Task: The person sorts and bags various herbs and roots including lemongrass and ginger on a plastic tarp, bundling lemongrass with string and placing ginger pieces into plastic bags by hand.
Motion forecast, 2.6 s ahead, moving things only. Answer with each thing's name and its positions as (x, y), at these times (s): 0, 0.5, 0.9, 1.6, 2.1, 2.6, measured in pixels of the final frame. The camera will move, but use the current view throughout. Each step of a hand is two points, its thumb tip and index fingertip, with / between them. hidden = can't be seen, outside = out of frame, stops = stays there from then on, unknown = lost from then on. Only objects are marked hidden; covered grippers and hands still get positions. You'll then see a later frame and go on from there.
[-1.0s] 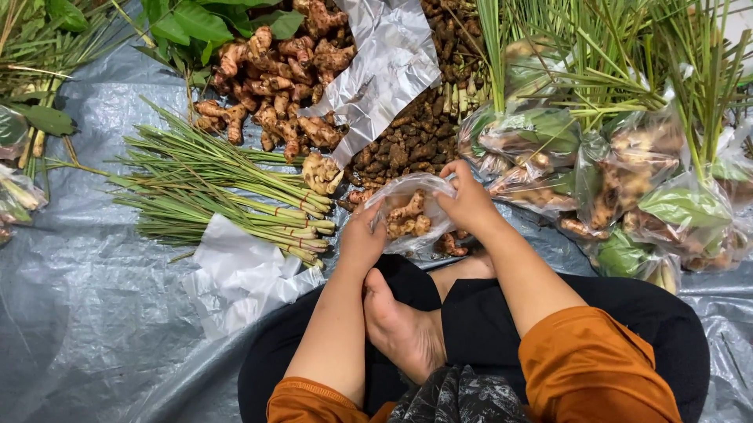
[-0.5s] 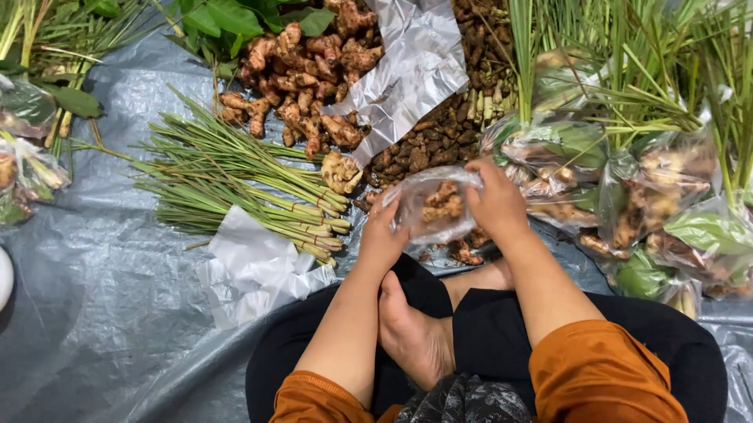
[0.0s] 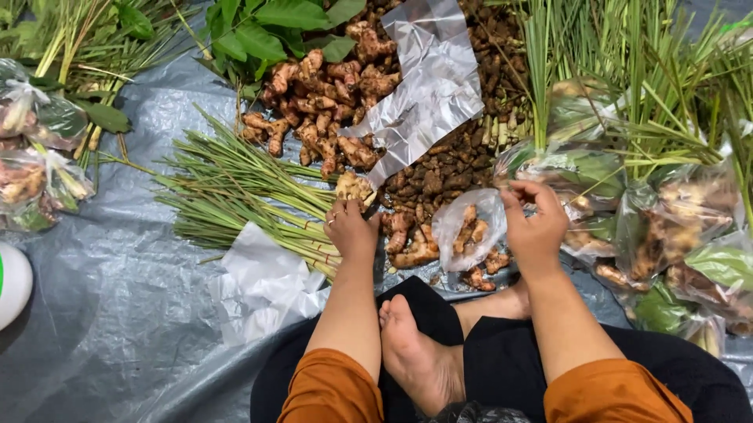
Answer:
clear plastic bag with ginger pieces: (468, 229) (461, 236) (485, 220) (445, 225) (446, 227) (442, 236)
pale knobby ginger chunk: (354, 189) (332, 182) (464, 243) (459, 249) (439, 235) (436, 245)
left hand: (376, 218)/(361, 204) (322, 197)/(320, 197) (417, 233)/(418, 231) (415, 230)/(420, 231) (406, 222)/(408, 216) (388, 222)/(393, 238)
right hand: (503, 191)/(512, 187) (477, 202)/(478, 196) (484, 227)/(475, 209) (471, 239)/(476, 231) (465, 228)/(479, 207) (489, 215)/(496, 208)

